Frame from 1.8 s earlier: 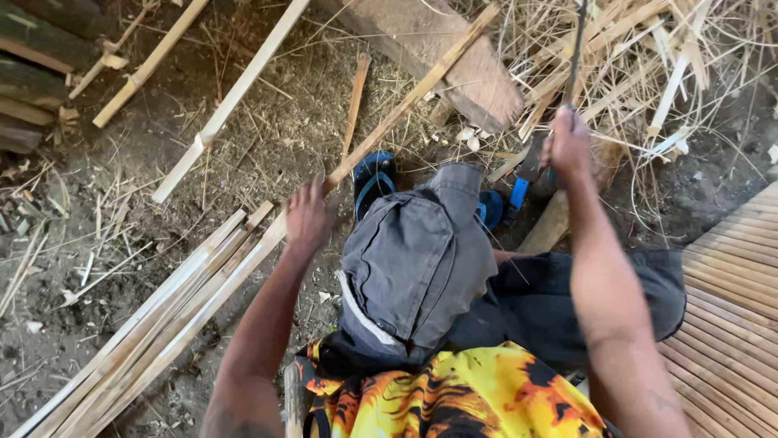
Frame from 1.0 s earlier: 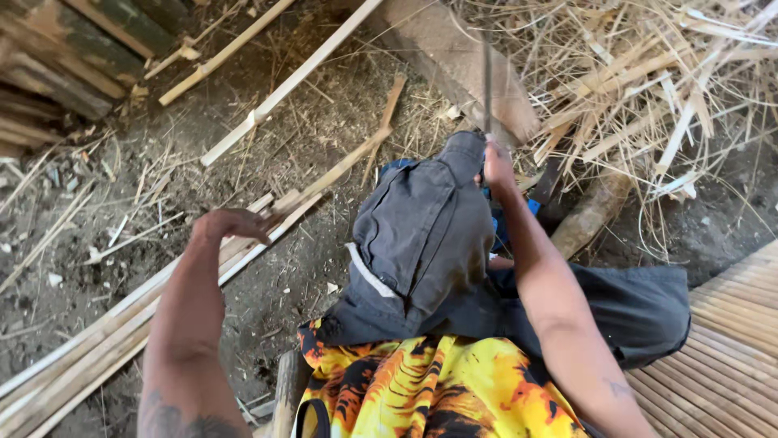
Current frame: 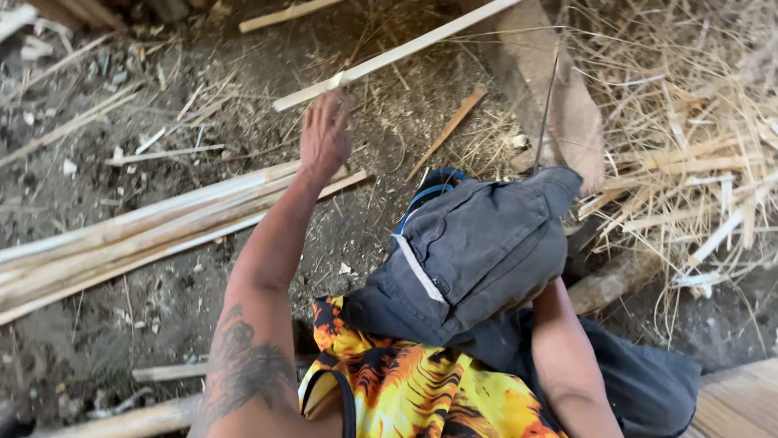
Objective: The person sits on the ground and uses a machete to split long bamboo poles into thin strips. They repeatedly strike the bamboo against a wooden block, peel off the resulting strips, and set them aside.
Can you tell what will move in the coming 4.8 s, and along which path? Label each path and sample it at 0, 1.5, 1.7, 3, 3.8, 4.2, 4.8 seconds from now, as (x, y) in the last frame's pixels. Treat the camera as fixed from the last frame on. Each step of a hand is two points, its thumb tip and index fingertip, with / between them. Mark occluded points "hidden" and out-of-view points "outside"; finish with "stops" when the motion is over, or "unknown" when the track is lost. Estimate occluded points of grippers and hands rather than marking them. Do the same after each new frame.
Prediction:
machete with blue handle: (545, 119) (550, 151) (570, 126) (593, 129) (538, 127) (539, 123) (514, 126)
long pale bamboo strip: (407, 50) (558, 42) (580, 53) (493, 137) (502, 144) (493, 141) (486, 148)
left hand: (348, 131)/(348, 100) (532, 61)/(507, 73) (567, 67)/(538, 75) (441, 163)/(428, 169) (468, 149)/(460, 162) (440, 160)/(429, 178) (475, 163)/(461, 149)
right hand: (523, 198)/(515, 209) (534, 214)/(544, 214) (548, 168)/(551, 167) (591, 185)/(603, 196) (547, 181)/(557, 191) (550, 179)/(562, 187) (551, 181)/(556, 191)

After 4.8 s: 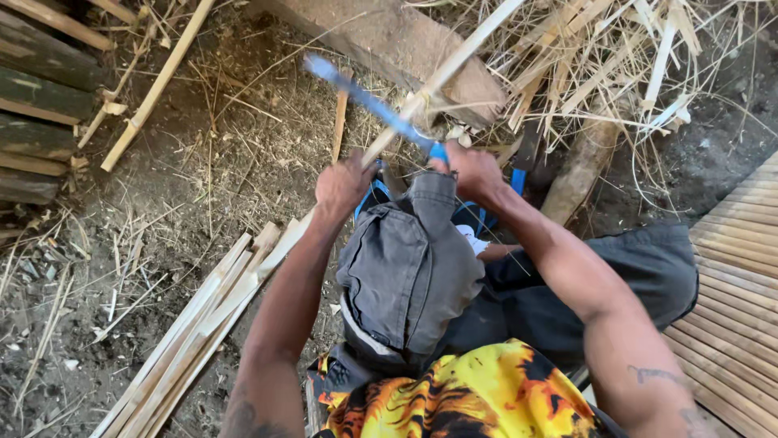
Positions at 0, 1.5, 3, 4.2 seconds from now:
machete with blue handle: (387, 114) (474, 74) (495, 69) (580, 81)
long pale bamboo strip: (374, 151) (362, 158) (323, 198) (301, 218)
thin bent bamboo peeling: hidden (445, 52) (340, 143) (298, 152)
left hand: (373, 170)/(355, 163) (376, 164)/(353, 157) (305, 217)/(291, 222) (290, 239)/(282, 238)
right hand: (449, 145)/(464, 148) (492, 118)/(507, 123) (508, 117)/(524, 120) (563, 90)/(564, 102)

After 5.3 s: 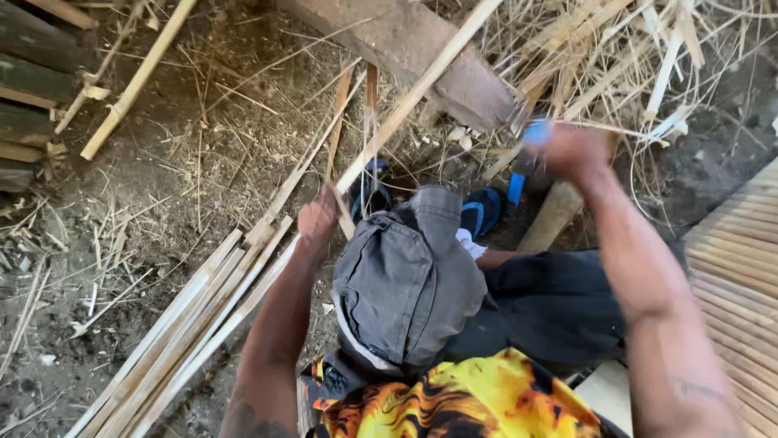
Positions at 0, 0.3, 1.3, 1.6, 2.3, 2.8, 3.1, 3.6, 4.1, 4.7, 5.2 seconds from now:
machete with blue handle: (525, 119) (470, 92) (480, 83) (475, 88) (479, 76) (479, 79) (486, 79) (478, 99) (474, 95) (543, 60) (404, 130)
long pale bamboo strip: (334, 195) (332, 199) (307, 231) (307, 231) (307, 231) (307, 231) (307, 231) (307, 231) (307, 231) (351, 171) (352, 177)
thin bent bamboo peeling: (314, 148) (314, 148) (254, 105) (254, 112) (296, 63) (355, 125) (361, 115) (337, 12) hidden hidden hidden
left hand: (341, 200)/(324, 187) (340, 208)/(322, 187) (277, 155)/(275, 160) (262, 163)/(239, 170) (314, 79)/(277, 35) (367, 139)/(352, 106) (332, 138)/(337, 127) (208, 1)/outside unknown
right hand: (540, 129)/(558, 131) (512, 148)/(529, 142) (483, 144)/(480, 160) (474, 149)/(471, 164) (470, 147)/(467, 160) (467, 145)/(464, 156) (469, 147)/(466, 158) (467, 150)/(465, 162) (469, 158)/(474, 162) (539, 118)/(549, 115) (457, 171)/(471, 164)

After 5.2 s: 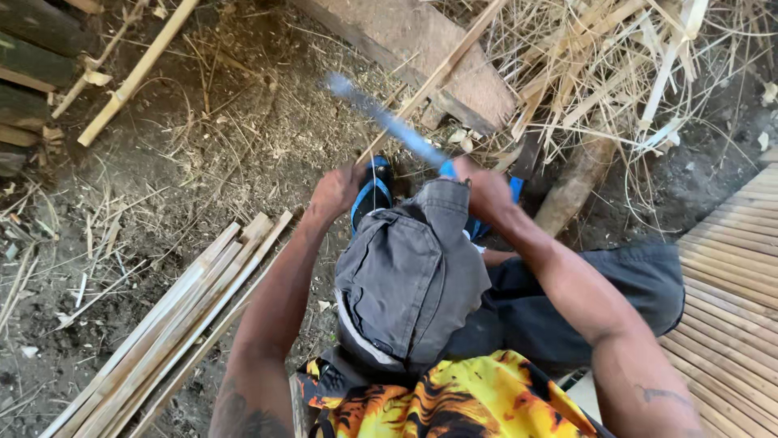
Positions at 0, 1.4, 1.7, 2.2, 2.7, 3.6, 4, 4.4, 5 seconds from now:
machete with blue handle: (401, 131) (410, 128) (445, 99) (397, 123) (513, 53) (560, 53) (389, 126) (410, 125) (375, 149)
long pale bamboo strip: (346, 176) (338, 166) (318, 172) (329, 175) (294, 206) (295, 224) (351, 156) (333, 179) (342, 171)
left hand: (357, 171)/(352, 169) (332, 171)/(325, 173) (310, 186)/(305, 182) (328, 181)/(318, 186) (284, 218)/(279, 224) (297, 233)/(286, 230) (358, 159)/(345, 159) (326, 190)/(316, 187) (346, 173)/(336, 174)
right hand: (452, 173)/(466, 168) (464, 158)/(481, 155) (502, 157)/(515, 152) (457, 165)/(469, 160) (535, 109)/(553, 114) (561, 95)/(567, 107) (455, 165)/(464, 159) (476, 148)/(492, 140) (444, 169)/(464, 164)

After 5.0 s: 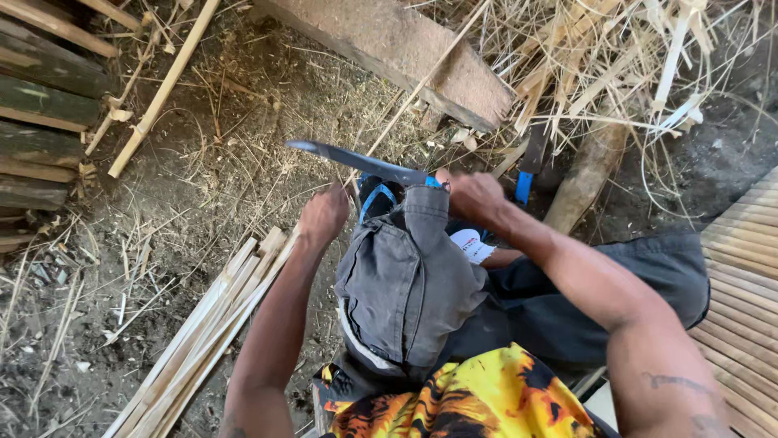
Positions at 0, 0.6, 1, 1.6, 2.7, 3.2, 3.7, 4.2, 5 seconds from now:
machete with blue handle: (371, 165) (597, 40) (382, 151) (491, 45) (461, 100) (492, 123) (438, 95) (438, 80) (504, 49)
long pale bamboo strip: (342, 189) (294, 229) (330, 202) (283, 208) (154, 161) (365, 152) (350, 184) (329, 205) (270, 244)
left hand: (345, 190)/(337, 192) (286, 242)/(281, 237) (330, 209)/(325, 209) (329, 192)/(329, 189) (146, 135)/(147, 130) (373, 160)/(360, 162) (353, 184)/(360, 195) (328, 214)/(324, 232) (259, 269)/(254, 278)
right hand: (440, 179)/(461, 172) (575, 82)/(587, 88) (457, 170)/(465, 163) (503, 95)/(529, 86) (455, 157)/(460, 164) (479, 171)/(484, 177) (468, 159)/(481, 158) (473, 130)/(495, 124) (521, 109)/(523, 111)

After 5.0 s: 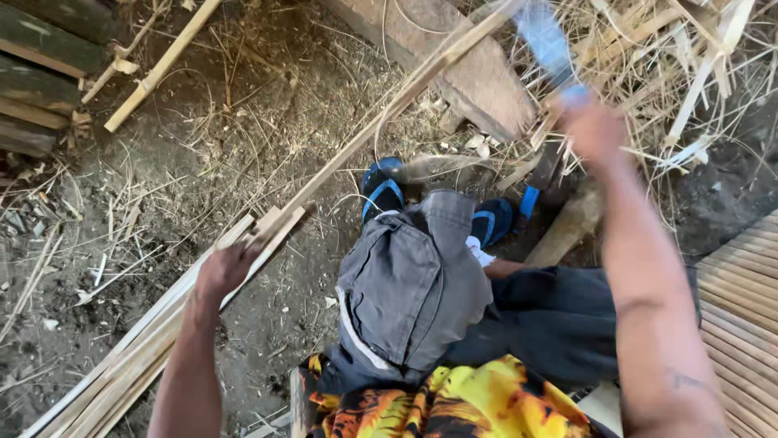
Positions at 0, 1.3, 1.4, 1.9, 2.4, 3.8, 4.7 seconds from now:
machete with blue handle: (550, 51) (681, 36) (646, 43) (451, 91) (505, 54) (430, 112) (415, 126)
long pale bamboo strip: (280, 217) (281, 216) (288, 217) (346, 178) (338, 192) (346, 184) (387, 137)
left hand: (266, 239)/(259, 248) (276, 233)/(269, 232) (297, 223)/(285, 213) (350, 177)/(338, 180) (327, 211)/(316, 215) (345, 196)/(338, 198) (398, 136)/(397, 134)
right hand: (557, 115)/(557, 118) (650, 75)/(655, 84) (637, 88)/(647, 95) (478, 147)/(499, 150) (518, 121)/(536, 123) (484, 157)/(501, 150) (472, 154)/(489, 147)

